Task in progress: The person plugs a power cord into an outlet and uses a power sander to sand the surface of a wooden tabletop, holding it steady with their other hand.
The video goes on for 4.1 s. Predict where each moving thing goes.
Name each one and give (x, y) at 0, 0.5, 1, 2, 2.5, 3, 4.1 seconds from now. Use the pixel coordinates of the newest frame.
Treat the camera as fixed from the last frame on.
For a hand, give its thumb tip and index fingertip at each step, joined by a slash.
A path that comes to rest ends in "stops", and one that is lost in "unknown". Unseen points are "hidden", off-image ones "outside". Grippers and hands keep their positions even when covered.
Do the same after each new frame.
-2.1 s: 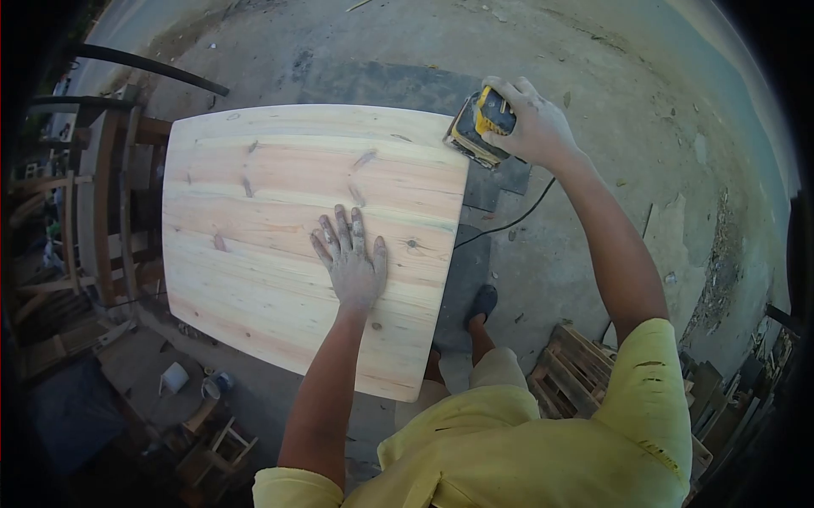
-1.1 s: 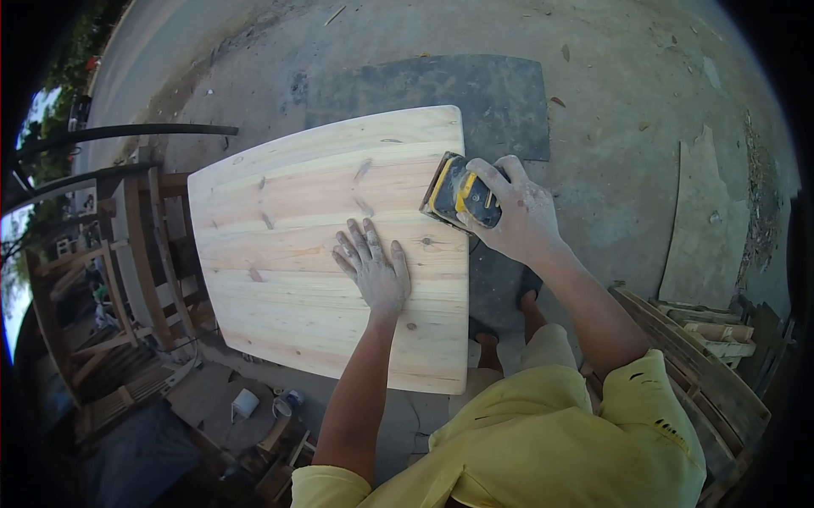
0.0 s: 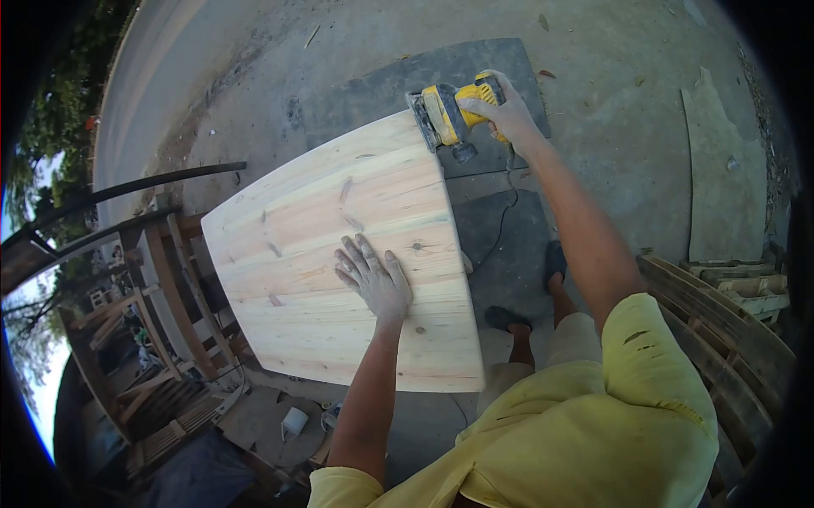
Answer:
yellow and black corded power sander: (455, 110) (466, 128) (479, 203) (408, 127) (448, 338) (393, 181) (471, 318)
right hand: (463, 109)/(481, 88) (470, 127)/(488, 104) (487, 205)/(507, 166) (422, 123)/(396, 71) (451, 349)/(446, 306) (404, 169)/(354, 131) (481, 333)/(482, 302)

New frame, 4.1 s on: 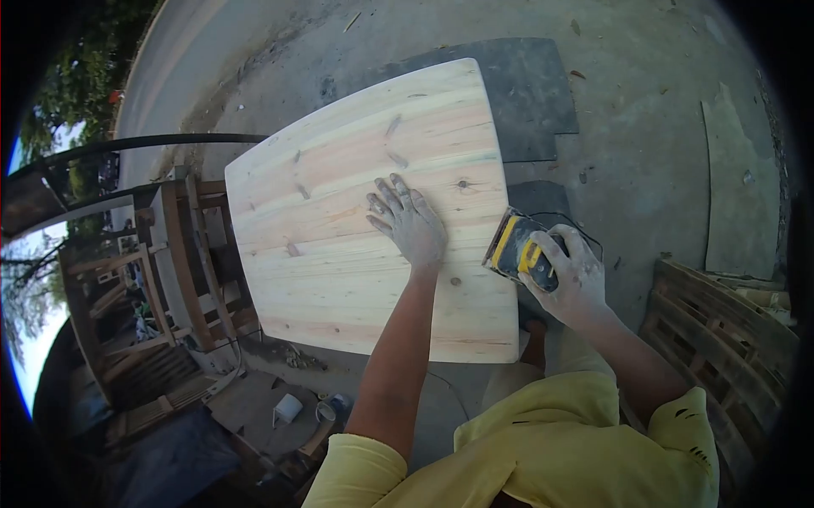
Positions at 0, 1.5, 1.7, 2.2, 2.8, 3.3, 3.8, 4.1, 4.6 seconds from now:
yellow and black corded power sander: (523, 249) (518, 254) (516, 299) (481, 104) (520, 191) (514, 198) (492, 183) (511, 155) (510, 177)
right hand: (531, 270)/(537, 228) (527, 279)/(524, 235) (530, 327)/(501, 300) (488, 107)/(473, 60) (527, 202)/(543, 153) (522, 214)/(529, 162) (508, 198)/(496, 145) (520, 163)/(539, 114) (519, 194)/(526, 141)

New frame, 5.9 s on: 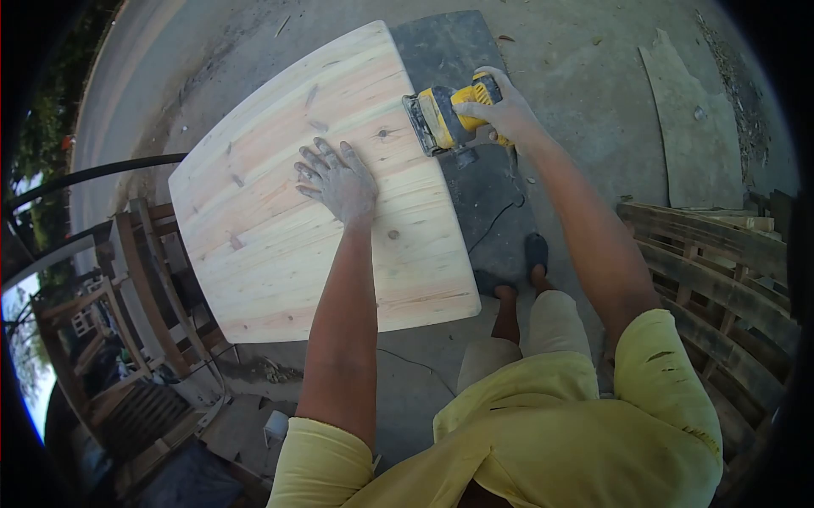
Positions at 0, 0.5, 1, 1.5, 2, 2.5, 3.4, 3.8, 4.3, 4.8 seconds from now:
yellow and black corded power sander: (452, 114) (441, 199) (478, 242) (438, 155) (477, 266) (419, 167) (480, 180) (507, 283) (464, 307) (450, 277)
right hand: (459, 120)/(481, 82) (457, 217)/(446, 163) (494, 263)/(490, 214) (460, 166)/(416, 147) (509, 291)/(474, 278) (441, 177)/(397, 153) (493, 176)/(497, 145) (516, 278)/(519, 241) (486, 321)/(456, 295) (468, 276)/(445, 241)

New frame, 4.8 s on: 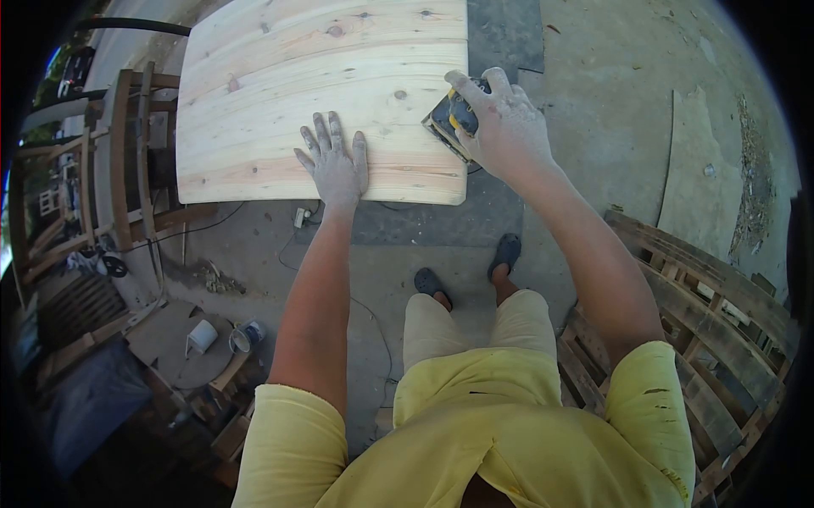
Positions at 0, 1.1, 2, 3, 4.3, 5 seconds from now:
yellow and black corded power sander: (455, 119) (493, 227) (490, 227) (480, 232) (497, 216) (458, 150)
right hand: (472, 128)/(464, 76) (501, 235)/(537, 209) (502, 242)/(522, 221) (486, 244)/(514, 235) (500, 223)/(539, 218) (471, 162)/(472, 111)

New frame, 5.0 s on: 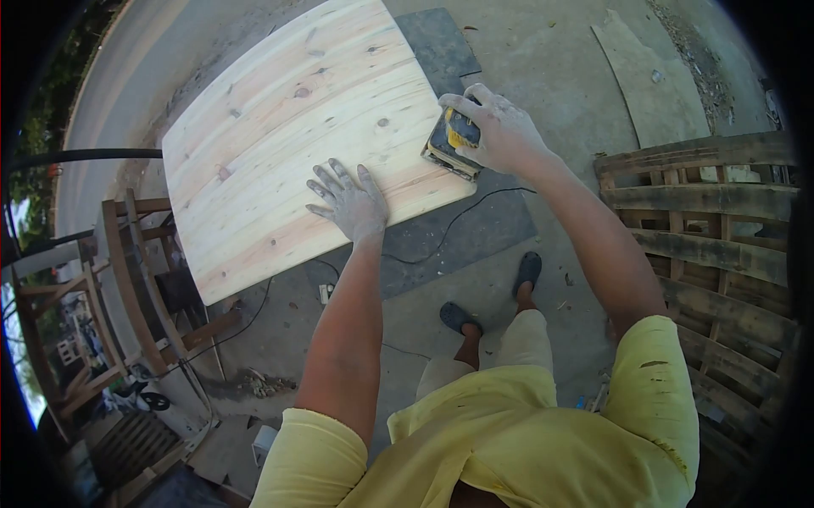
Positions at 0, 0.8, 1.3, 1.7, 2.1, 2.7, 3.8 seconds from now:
yellow and black corded power sander: (454, 138) (460, 85) (461, 152) (404, 1) outside outside outside
right hand: (469, 145)/(451, 101) (467, 84)/(474, 53) (477, 165)/(437, 146) (409, 0)/outside (400, 0)/outside outside outside

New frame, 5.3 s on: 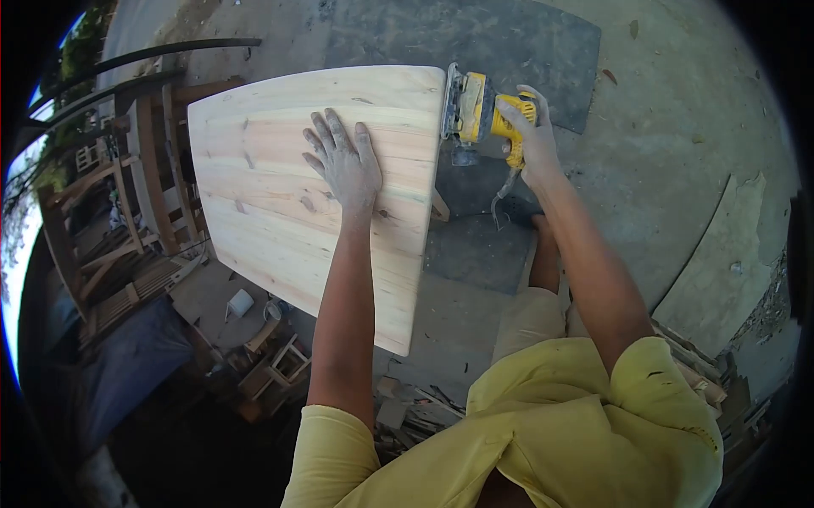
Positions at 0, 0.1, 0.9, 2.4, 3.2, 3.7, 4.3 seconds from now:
yellow and black corded power sander: (486, 112) (486, 97) (438, 104) (409, 35) (349, 53) (430, 36) (460, 31)
left hand: (361, 126)/(326, 112) (361, 127)/(326, 113) (346, 129)/(327, 111) (349, 129)/(320, 113) (344, 134)/(318, 114) unknown
right hand: (497, 107)/(517, 92) (501, 88)/(512, 77) (458, 137)/(443, 77) (404, 23)/(388, 3) (359, 48)/(325, 24) (419, 31)/(410, 8) (444, 8)/outside

